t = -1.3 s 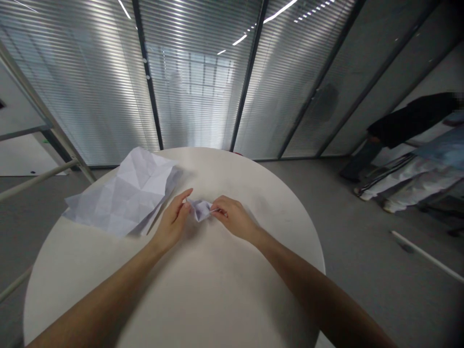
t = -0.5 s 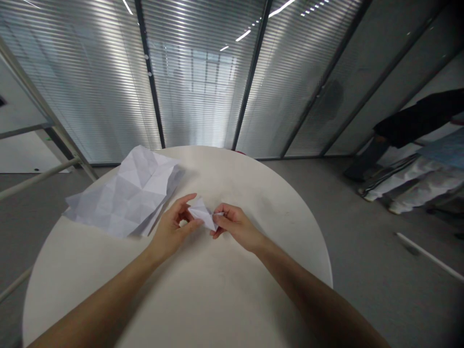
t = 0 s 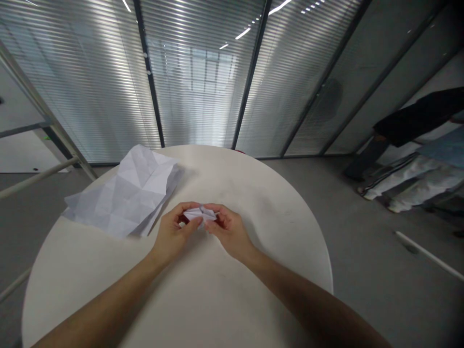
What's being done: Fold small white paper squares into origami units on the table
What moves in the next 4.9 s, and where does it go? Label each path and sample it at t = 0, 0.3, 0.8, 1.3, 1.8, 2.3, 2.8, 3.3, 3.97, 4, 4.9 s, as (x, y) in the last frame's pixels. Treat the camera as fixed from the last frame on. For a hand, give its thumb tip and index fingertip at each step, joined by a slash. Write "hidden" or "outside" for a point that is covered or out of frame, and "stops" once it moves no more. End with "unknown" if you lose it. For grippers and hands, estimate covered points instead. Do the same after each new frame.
left hand: (201, 218)/(198, 206) (202, 217)/(202, 205) (201, 226)/(203, 202) (196, 221)/(203, 201) (189, 212)/(195, 211) (194, 213)/(191, 203) (198, 223)/(206, 224) (201, 221)/(198, 221) (198, 212)/(199, 207) (199, 213)/(201, 206) (197, 222)/(200, 212)
right hand: (205, 223)/(204, 208) (209, 218)/(209, 205) (209, 222)/(207, 212) (206, 221)/(204, 214) (215, 214)/(211, 212) (216, 210)/(217, 202) (215, 213)/(212, 208) (210, 216)/(212, 219) (210, 220)/(210, 208) (208, 221)/(209, 207) (215, 218)/(209, 208)

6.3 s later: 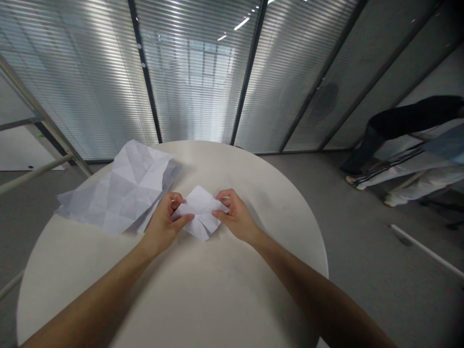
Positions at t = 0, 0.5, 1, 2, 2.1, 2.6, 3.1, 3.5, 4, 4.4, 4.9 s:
creased white origami paper: (200, 212) (199, 210) (201, 212) (201, 214) (201, 211) (206, 210) (211, 210) (207, 212) (199, 208) (202, 208) (205, 210)
left hand: (194, 213)/(182, 204) (189, 213)/(182, 200) (191, 216)/(194, 205) (191, 209)/(187, 216) (190, 206)/(188, 205) (201, 223)/(190, 189) (198, 235)/(209, 218) (191, 221)/(192, 224) (175, 204)/(179, 190) (177, 217)/(185, 219) (189, 222)/(192, 209)
right hand: (213, 212)/(217, 200) (214, 211)/(216, 206) (213, 212)/(214, 204) (210, 215)/(211, 215) (212, 216)/(210, 208) (209, 214)/(202, 209) (212, 214)/(209, 210) (207, 217)/(205, 213) (224, 211)/(209, 206) (225, 216)/(214, 213) (225, 219)/(219, 204)

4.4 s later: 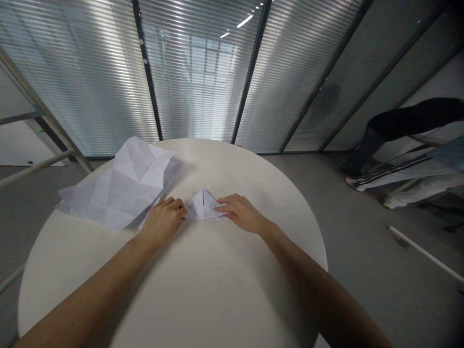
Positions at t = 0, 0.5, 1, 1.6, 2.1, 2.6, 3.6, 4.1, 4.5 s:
creased white origami paper: (203, 206) (205, 208) (206, 204) (208, 214) (205, 212) (194, 217) (221, 197) (209, 192) (207, 195)
left hand: (178, 214)/(186, 217) (189, 220)/(193, 206) (184, 216)/(184, 220) (184, 201)/(182, 200) (177, 198)/(177, 199) (185, 195)/(182, 194) (216, 237)/(211, 212) (186, 200)/(185, 196) (183, 196)/(187, 190)
right hand: (225, 214)/(214, 211) (226, 217)/(220, 202) (231, 206)/(229, 207) (231, 197)/(231, 189) (225, 213)/(223, 196) (210, 228)/(200, 207) (222, 197)/(223, 202) (231, 190)/(226, 187) (245, 186)/(225, 189)

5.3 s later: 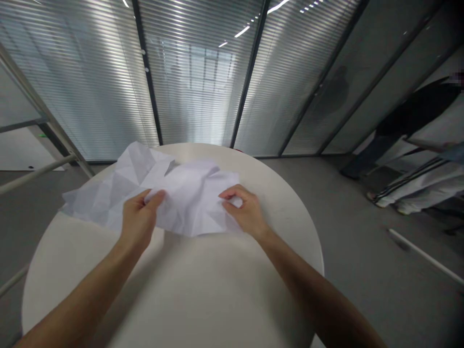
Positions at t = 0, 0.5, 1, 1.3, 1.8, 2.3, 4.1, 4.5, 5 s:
creased white origami paper: (194, 199) (170, 179) (97, 162) (113, 186) (117, 189) (138, 194) (129, 186) stops
left hand: (167, 193)/(168, 194) (117, 170)/(118, 163) (97, 187)/(89, 186) (114, 208)/(109, 208) (64, 170)/(71, 177) (157, 206)/(154, 190) (113, 255)/(154, 206) unknown
right hand: (225, 204)/(221, 200) (236, 191)/(237, 180) (231, 197)/(229, 189) (232, 196)/(231, 187) (228, 197)/(226, 191) (173, 203)/(170, 187) (260, 266)/(237, 198) (223, 298)/(205, 235) (218, 280)/(203, 240)

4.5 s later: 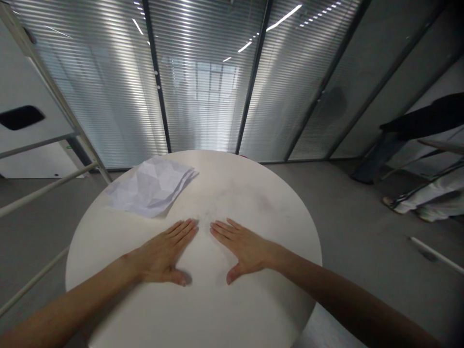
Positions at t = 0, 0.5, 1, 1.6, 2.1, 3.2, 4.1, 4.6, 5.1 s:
creased white origami paper: (149, 187) (149, 187) (151, 182) (202, 209) (208, 227) (210, 228) (213, 226) (213, 223) (209, 200)
right hand: (228, 284)/(211, 230) (223, 268)/(209, 234) (220, 238)/(213, 227) (242, 199)/(239, 192) (211, 235)/(211, 200) (239, 259)/(226, 225) (250, 242)/(236, 222) (245, 225)/(235, 219) (237, 210)/(239, 192)

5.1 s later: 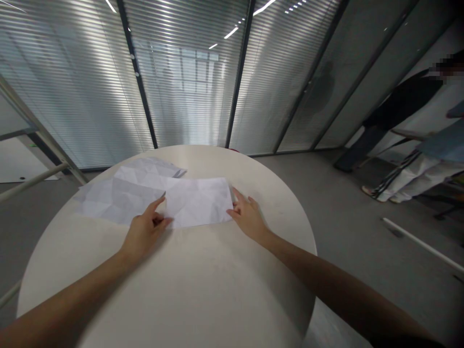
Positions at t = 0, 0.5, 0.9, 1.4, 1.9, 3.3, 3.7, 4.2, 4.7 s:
creased white origami paper: (198, 202) (200, 202) (199, 205) (201, 207) (202, 210) (201, 217) (199, 225) (202, 231) (204, 222)
left hand: (170, 217)/(165, 199) (181, 226)/(199, 227) (191, 227)/(195, 207) (186, 227)/(190, 207) (189, 230)/(196, 222) (185, 215)/(183, 194) (196, 245)/(199, 212) (180, 275)/(195, 226) (184, 236)/(189, 234)
right hand: (229, 209)/(230, 190) (198, 223)/(197, 200) (197, 226)/(198, 203) (231, 223)/(221, 210) (231, 234)/(229, 225) (216, 208)/(219, 186) (200, 239)/(198, 206) (233, 272)/(216, 222) (233, 261)/(215, 219)

